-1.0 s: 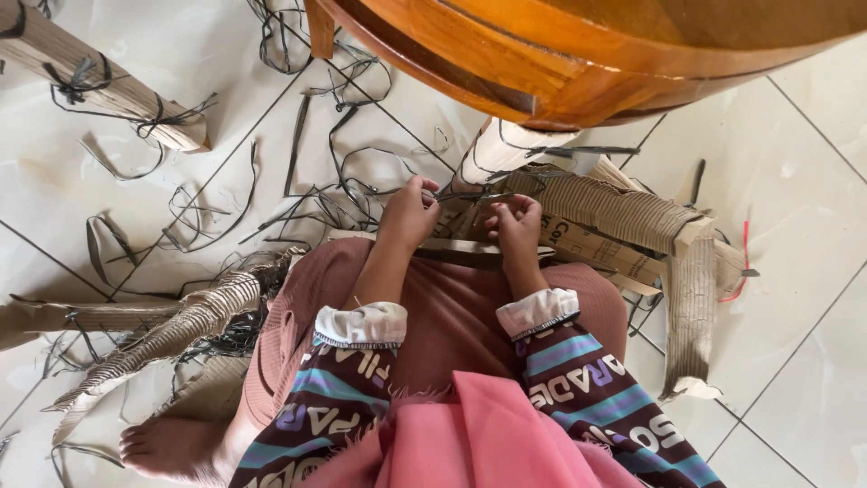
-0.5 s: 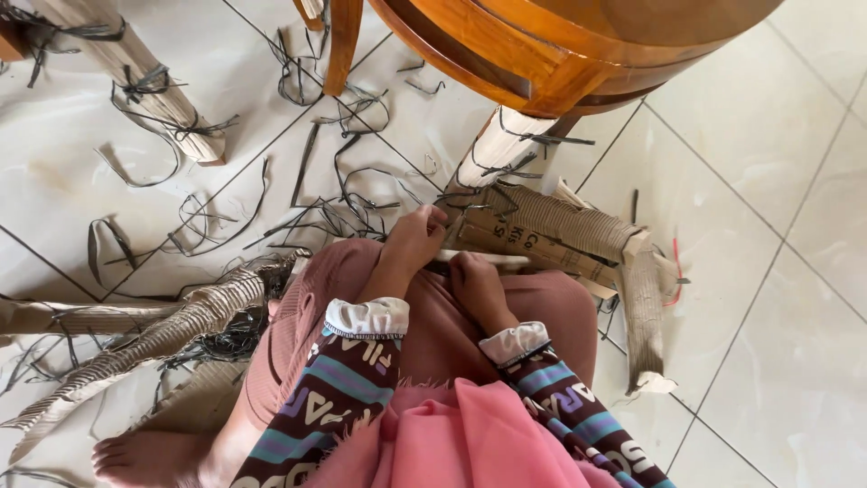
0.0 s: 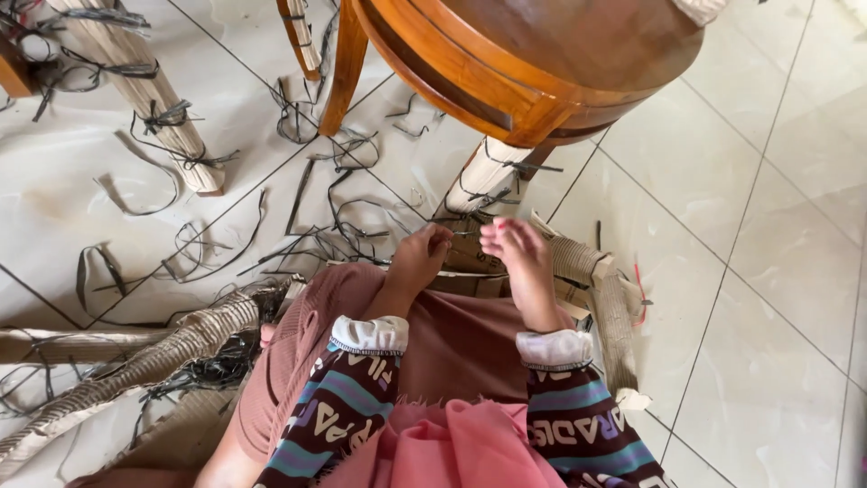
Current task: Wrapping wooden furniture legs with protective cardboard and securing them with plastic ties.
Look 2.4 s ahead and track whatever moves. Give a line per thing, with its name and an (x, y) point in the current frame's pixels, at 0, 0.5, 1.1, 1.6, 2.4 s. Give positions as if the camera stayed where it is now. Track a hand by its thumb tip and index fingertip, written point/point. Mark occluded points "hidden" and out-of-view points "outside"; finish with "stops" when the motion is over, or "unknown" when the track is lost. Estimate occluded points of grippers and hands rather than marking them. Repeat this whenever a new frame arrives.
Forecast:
round wooden chair: (522, 68) (528, 50) (557, 25) (555, 19) (593, 24)
black plastic tie: (465, 233) (464, 231) (464, 230) (456, 263) (454, 246)
left hand: (444, 248)/(450, 239) (446, 243)/(449, 236) (468, 259)/(454, 225) (480, 298)/(475, 284) (461, 298)/(453, 282)
right hand: (496, 231)/(491, 221) (559, 110)/(507, 91) (661, 70)/(586, 88) (651, 62)/(584, 85) (692, 55)/(616, 70)

